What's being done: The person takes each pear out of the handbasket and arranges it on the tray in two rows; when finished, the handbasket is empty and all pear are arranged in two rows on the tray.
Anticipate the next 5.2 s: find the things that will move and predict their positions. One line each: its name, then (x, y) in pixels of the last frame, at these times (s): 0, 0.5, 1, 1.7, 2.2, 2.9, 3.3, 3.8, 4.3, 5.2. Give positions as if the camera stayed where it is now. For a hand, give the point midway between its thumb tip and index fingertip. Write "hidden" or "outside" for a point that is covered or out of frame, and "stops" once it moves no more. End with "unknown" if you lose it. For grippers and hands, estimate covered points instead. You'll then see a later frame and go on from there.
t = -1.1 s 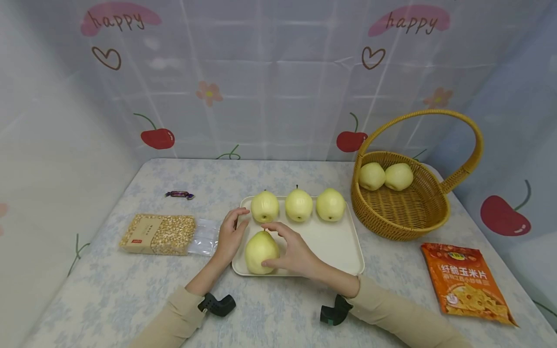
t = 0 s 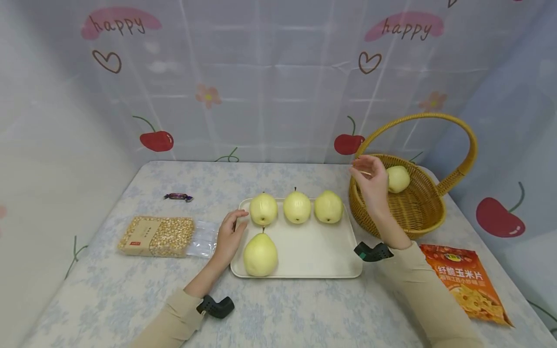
pale yellow pear: (370, 178) (370, 178) (370, 178) (370, 178) (370, 178) (370, 178) (369, 178) (371, 173) (376, 168) (375, 182)
right hand: (356, 163) (378, 151) (373, 151) (375, 159) (373, 163) (370, 170) (370, 170) (372, 164) (378, 158) (378, 173)

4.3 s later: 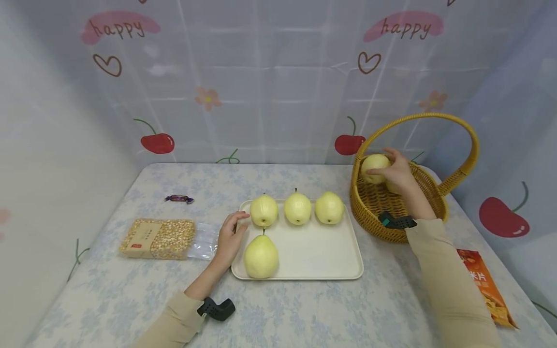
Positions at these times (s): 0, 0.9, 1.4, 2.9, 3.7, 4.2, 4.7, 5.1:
pale yellow pear: (376, 168) (374, 184) (336, 212) (300, 254) stops
right hand: (378, 158) (378, 173) (338, 204) (298, 246) (297, 247) (301, 244) (301, 242) (314, 219)

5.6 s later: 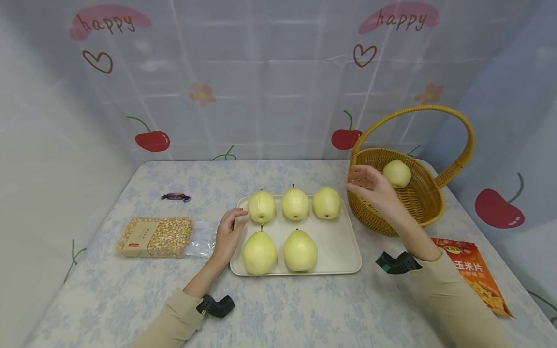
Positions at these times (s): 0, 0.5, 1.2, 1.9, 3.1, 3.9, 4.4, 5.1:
pale yellow pear: (397, 174) (397, 174) (397, 174) (397, 174) (395, 175) (390, 176) (390, 166) (385, 179)
right hand: (352, 176) (382, 148) (398, 140) (397, 148) (398, 161) (395, 163) (393, 152) (388, 165)

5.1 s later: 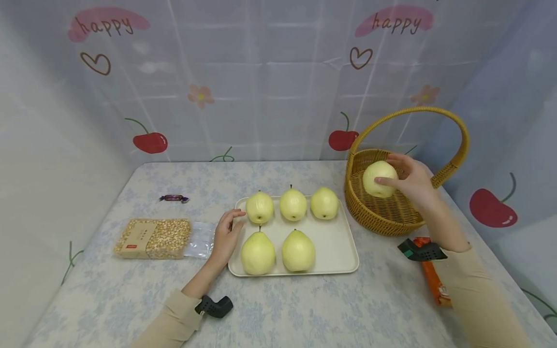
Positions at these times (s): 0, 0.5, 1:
pale yellow pear: (380, 180) (358, 212) (340, 237)
right hand: (384, 166) (361, 201) (342, 226)

